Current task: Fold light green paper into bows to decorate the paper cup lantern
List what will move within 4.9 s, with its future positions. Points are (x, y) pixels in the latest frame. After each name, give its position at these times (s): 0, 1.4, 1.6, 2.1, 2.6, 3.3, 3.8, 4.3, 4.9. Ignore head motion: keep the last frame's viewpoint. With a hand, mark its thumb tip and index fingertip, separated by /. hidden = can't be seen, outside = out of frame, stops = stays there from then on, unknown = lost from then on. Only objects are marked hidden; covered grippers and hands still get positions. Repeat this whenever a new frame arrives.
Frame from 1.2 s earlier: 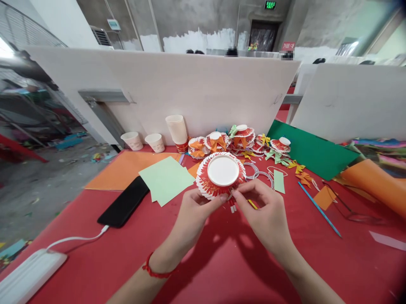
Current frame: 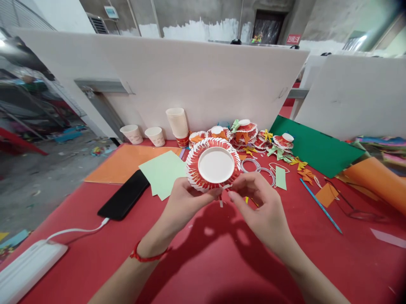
red and white woven paper cup lantern: (214, 165) (218, 168) (215, 170) (222, 166) (217, 164) (215, 165) (215, 164) (205, 165) (215, 167)
left hand: (223, 190)/(222, 191) (224, 192)/(225, 188) (226, 198)/(227, 190) (222, 194)/(224, 193) (224, 192)/(223, 187) (221, 191)/(221, 191) (221, 185)/(219, 187) (218, 178)/(216, 173) (222, 190)/(221, 185)
right hand: (232, 192)/(233, 188) (230, 190)/(231, 196) (231, 190)/(230, 195) (229, 193)/(231, 194) (230, 193)/(230, 194) (236, 187)/(242, 177) (230, 192)/(222, 196) (224, 192)/(220, 187) (230, 190)/(227, 196)

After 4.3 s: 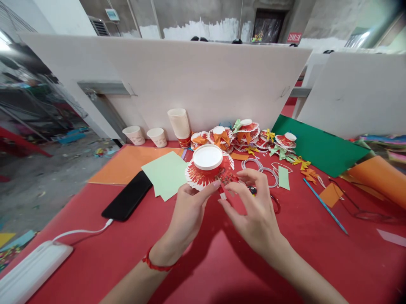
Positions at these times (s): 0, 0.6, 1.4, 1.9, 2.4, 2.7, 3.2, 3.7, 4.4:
red and white woven paper cup lantern: (209, 165) (219, 168) (222, 171) (220, 168) (216, 167) (216, 166) (224, 168) stops
left hand: (223, 179)/(220, 174) (227, 192)/(226, 186) (231, 202)/(234, 197) (226, 195)/(229, 189) (220, 196)/(223, 194) (225, 194)/(224, 191) (229, 189)/(225, 187) (226, 197)/(226, 199) (231, 197)/(225, 192)
right hand: (228, 193)/(225, 188) (235, 191)/(232, 197) (240, 194)/(239, 200) (235, 195)/(247, 188) (238, 193)/(244, 179) (236, 194)/(232, 199) (231, 198)/(224, 201) (236, 193)/(234, 201) (233, 196)/(245, 187)

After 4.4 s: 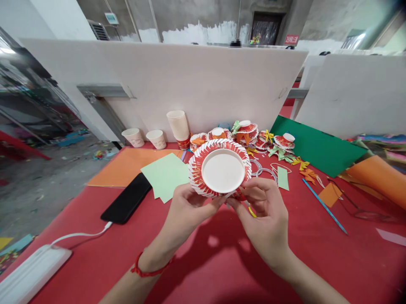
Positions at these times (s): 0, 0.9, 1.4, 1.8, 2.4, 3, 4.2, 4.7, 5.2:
red and white woven paper cup lantern: (221, 169) (216, 168) (218, 169) (216, 175) (217, 173) (218, 175) (231, 170) (233, 167) (227, 173)
left hand: (228, 198)/(223, 193) (227, 192)/(225, 193) (228, 193)/(225, 184) (224, 199)/(225, 194) (227, 198)/(226, 184) (229, 206)/(226, 193) (222, 190)/(225, 196) (222, 194)/(225, 198) (227, 198)/(229, 200)
right hand: (231, 197)/(242, 188) (233, 199)/(225, 202) (232, 197)/(228, 203) (234, 194)/(239, 200) (236, 196)/(246, 188) (231, 193)/(243, 186) (228, 194)/(242, 176) (232, 190)/(244, 171) (227, 197)/(242, 176)

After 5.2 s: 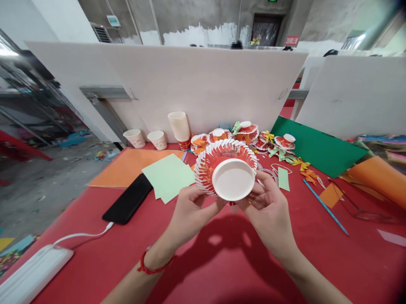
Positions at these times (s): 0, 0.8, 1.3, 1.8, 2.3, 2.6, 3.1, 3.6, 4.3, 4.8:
red and white woven paper cup lantern: (228, 173) (217, 170) (213, 168) (218, 170) (218, 171) (220, 171) (215, 171) (209, 167) (212, 171) (216, 172)
left hand: (228, 198)/(230, 200) (220, 192)/(222, 197) (226, 188)/(224, 187) (231, 192)/(229, 190) (228, 198)/(227, 196) (230, 196)/(227, 194) (227, 194)/(223, 189) (223, 189)/(219, 188) (226, 193)/(221, 187) (225, 195)/(223, 195)
right hand: (228, 198)/(243, 177) (239, 191)/(244, 181) (231, 197)/(223, 200) (231, 198)/(226, 204) (237, 194)/(236, 198) (232, 193)/(237, 194) (232, 196)/(239, 195) (234, 195)/(231, 194) (234, 196)/(231, 201) (235, 191)/(238, 198)

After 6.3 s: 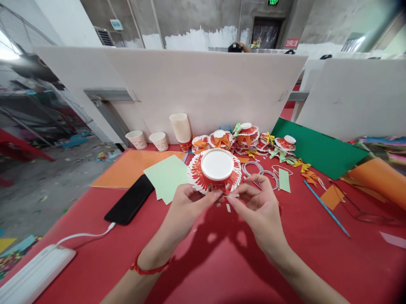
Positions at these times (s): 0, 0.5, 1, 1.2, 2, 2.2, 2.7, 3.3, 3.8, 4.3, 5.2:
red and white woven paper cup lantern: (216, 171) (219, 171) (223, 174) (217, 174) (216, 176) (216, 175) (216, 176) (218, 179) (215, 177) stops
left hand: (224, 193)/(220, 197) (228, 195)/(228, 203) (228, 197)/(228, 204) (229, 196)/(228, 191) (230, 198)/(223, 188) (230, 198)/(225, 189) (234, 198)/(226, 186) (228, 201)/(222, 184) (224, 198)/(221, 193) (229, 196)/(221, 181) (233, 201)/(225, 182)
right hand: (228, 196)/(247, 184) (234, 200)/(235, 197) (234, 194)/(250, 185) (235, 192)/(252, 184) (234, 193)/(238, 195) (234, 193)/(237, 195) (235, 192)/(242, 197) (232, 196)/(245, 192) (235, 198)/(241, 193) (232, 197)/(244, 189) (229, 198)/(231, 197)

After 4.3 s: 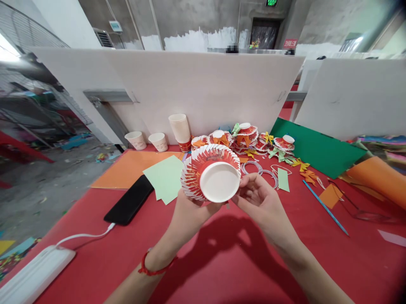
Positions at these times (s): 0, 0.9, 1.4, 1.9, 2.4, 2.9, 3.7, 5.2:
left hand: (227, 195)/(219, 181) (231, 199)/(223, 181) (229, 196)/(225, 187) (223, 189)/(219, 187) (226, 197)/(218, 188) (229, 205)/(219, 190) (236, 206)/(223, 186) (230, 194)/(228, 190)
right hand: (230, 196)/(241, 188) (227, 197)/(229, 196) (228, 196)/(228, 200) (234, 197)/(224, 198) (232, 196)/(229, 202) (230, 197)/(235, 203) (234, 193)/(240, 199) (229, 194)/(237, 192)

